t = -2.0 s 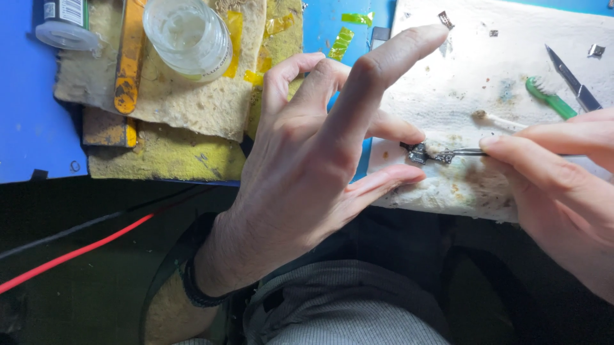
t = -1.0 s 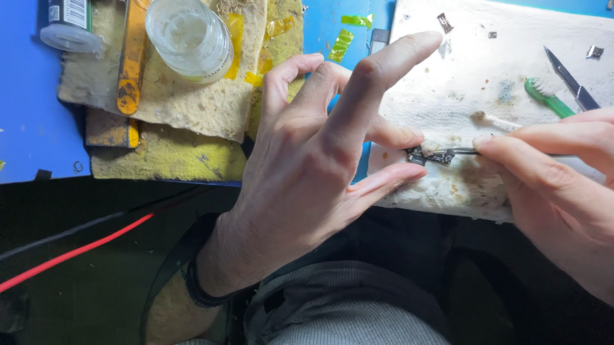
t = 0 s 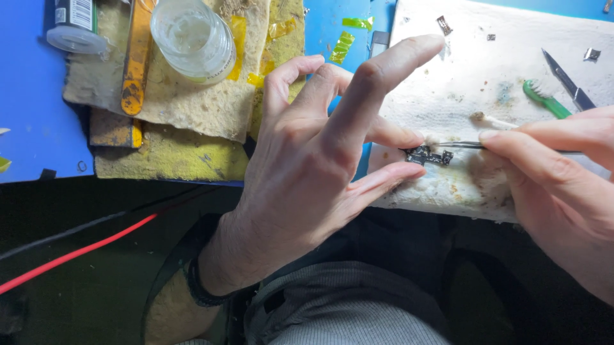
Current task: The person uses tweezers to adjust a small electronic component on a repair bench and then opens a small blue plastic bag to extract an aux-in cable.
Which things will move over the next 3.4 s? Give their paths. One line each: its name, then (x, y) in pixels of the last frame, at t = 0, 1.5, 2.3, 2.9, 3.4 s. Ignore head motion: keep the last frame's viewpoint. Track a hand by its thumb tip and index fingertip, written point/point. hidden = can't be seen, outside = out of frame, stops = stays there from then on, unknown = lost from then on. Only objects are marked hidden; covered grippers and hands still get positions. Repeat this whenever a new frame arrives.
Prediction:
small black circuit board: (428, 156) (414, 162) (421, 170) (424, 144) (416, 139)
black tweezers: (499, 147) (603, 98) (587, 43) (595, 62) (578, 47)
small cotton wad: (430, 140) (537, 88) (509, 27) (512, 27) hidden
left hand: (427, 178)/(425, 52) (427, 175)/(471, 108) (419, 185)/(447, 104) (428, 156)/(446, 61) (423, 177)/(440, 179)
right hand: (497, 144)/(490, 135) outside (567, 37)/(576, 21) (568, 41)/(574, 23) (605, 14)/(602, 24)

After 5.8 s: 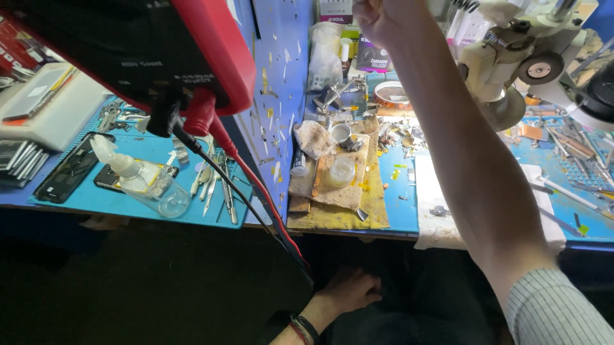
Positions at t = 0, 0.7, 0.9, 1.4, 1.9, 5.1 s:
blue aux-in cable bag: hidden (432, 168) (451, 218) (470, 260) (463, 274) (460, 260)
left hand: (379, 299)/(374, 295) (417, 285)/(412, 270) (478, 261)/(416, 170) (511, 281)/(504, 271) (500, 295)/(479, 283) (419, 233)/(479, 266)
right hand: outside (483, 200)/(469, 215) (510, 244)/(491, 249) (561, 275)/(545, 287) (488, 273)/(473, 272) (480, 218)/(478, 221)

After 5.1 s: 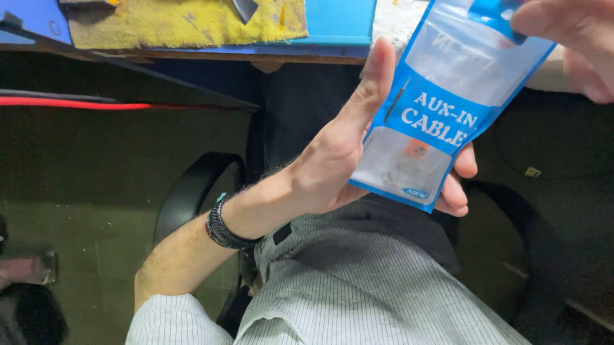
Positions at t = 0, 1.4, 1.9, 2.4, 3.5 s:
blue aux-in cable bag: (446, 105) (437, 113) (441, 109) (434, 111) (445, 115)
left hand: (373, 58)/(480, 133) (408, 69)/(435, 123) (408, 68)/(441, 120) (404, 70)/(416, 127) (414, 78)/(430, 121)
right hand: (516, 11)/(506, 19) (455, 124)/(423, 106) (464, 119)/(428, 118) (448, 146)/(409, 115) (461, 131)/(427, 115)

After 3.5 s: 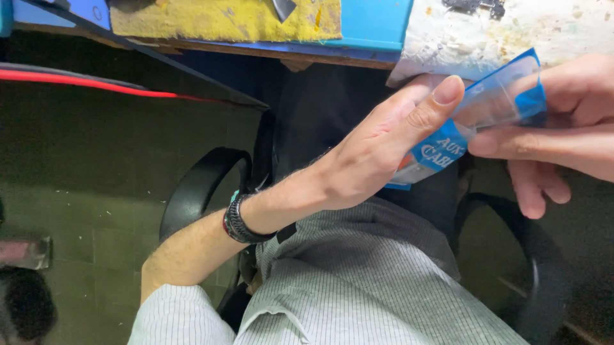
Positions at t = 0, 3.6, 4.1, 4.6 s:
blue aux-in cable bag: (465, 125) (446, 144) (452, 135) (455, 137)
left hand: (450, 87)/(452, 129) (481, 216)/(501, 164) (478, 213)/(528, 138) (479, 211)/(550, 117)

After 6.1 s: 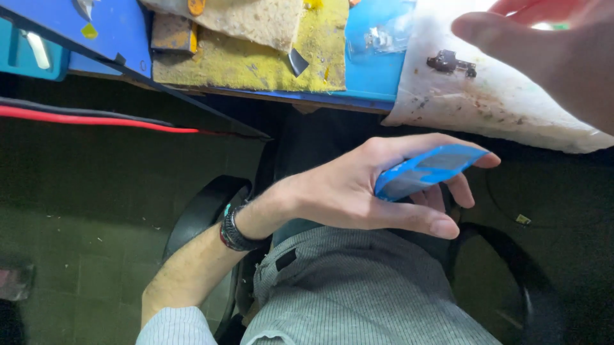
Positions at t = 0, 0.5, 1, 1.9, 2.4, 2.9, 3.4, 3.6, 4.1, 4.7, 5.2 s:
blue aux-in cable bag: (425, 171) (391, 158) (395, 172) (406, 173) (410, 167) (405, 169) (386, 165) (400, 165) (399, 180) (408, 165) (404, 160)
clear component strip with orange tab: hidden hidden hidden hidden hidden hidden (452, 109) (481, 88) (516, 72) (473, 127) (460, 125)
left hand: (447, 234)/(493, 162) (363, 94)/(446, 176) (355, 133)/(397, 195) (362, 165)/(393, 200) (393, 146)/(417, 182) (382, 140)/(398, 192) (378, 124)/(417, 204) (395, 131)/(480, 140) (448, 154)/(450, 173) (477, 151)/(485, 161) (462, 140)/(466, 155)

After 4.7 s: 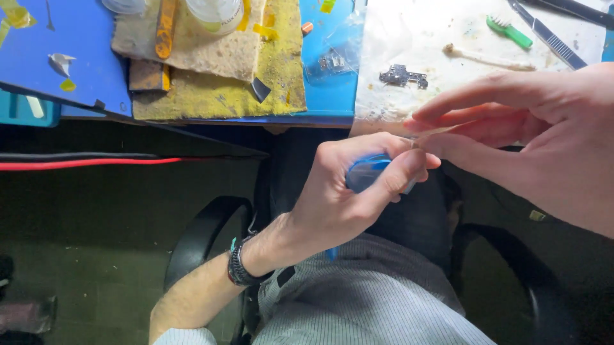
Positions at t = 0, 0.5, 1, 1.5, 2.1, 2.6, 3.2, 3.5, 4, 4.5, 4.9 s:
clear component strip with orange tab: (422, 136) (408, 136) (411, 135) (413, 133) (414, 133) (417, 134) (420, 137) (415, 136) (422, 142) stops
left hand: (422, 160)/(437, 168) (408, 151)/(419, 163) (416, 158)/(418, 149) (413, 154)/(414, 149) (413, 153)/(410, 151) (413, 153)/(412, 151) (412, 155)/(414, 151) (410, 153)/(417, 151) (416, 160)/(417, 167) (412, 155)/(409, 163) (411, 158)/(416, 161)
right hand: (432, 136)/(418, 121) (422, 122)/(416, 120) (426, 119)/(417, 113) (422, 119)/(423, 108) (426, 121)/(432, 108) (428, 116)/(432, 107) (430, 109)/(436, 107) (427, 115)/(432, 107) (439, 125)/(439, 121) (432, 119)/(433, 123) (435, 113)/(433, 121)

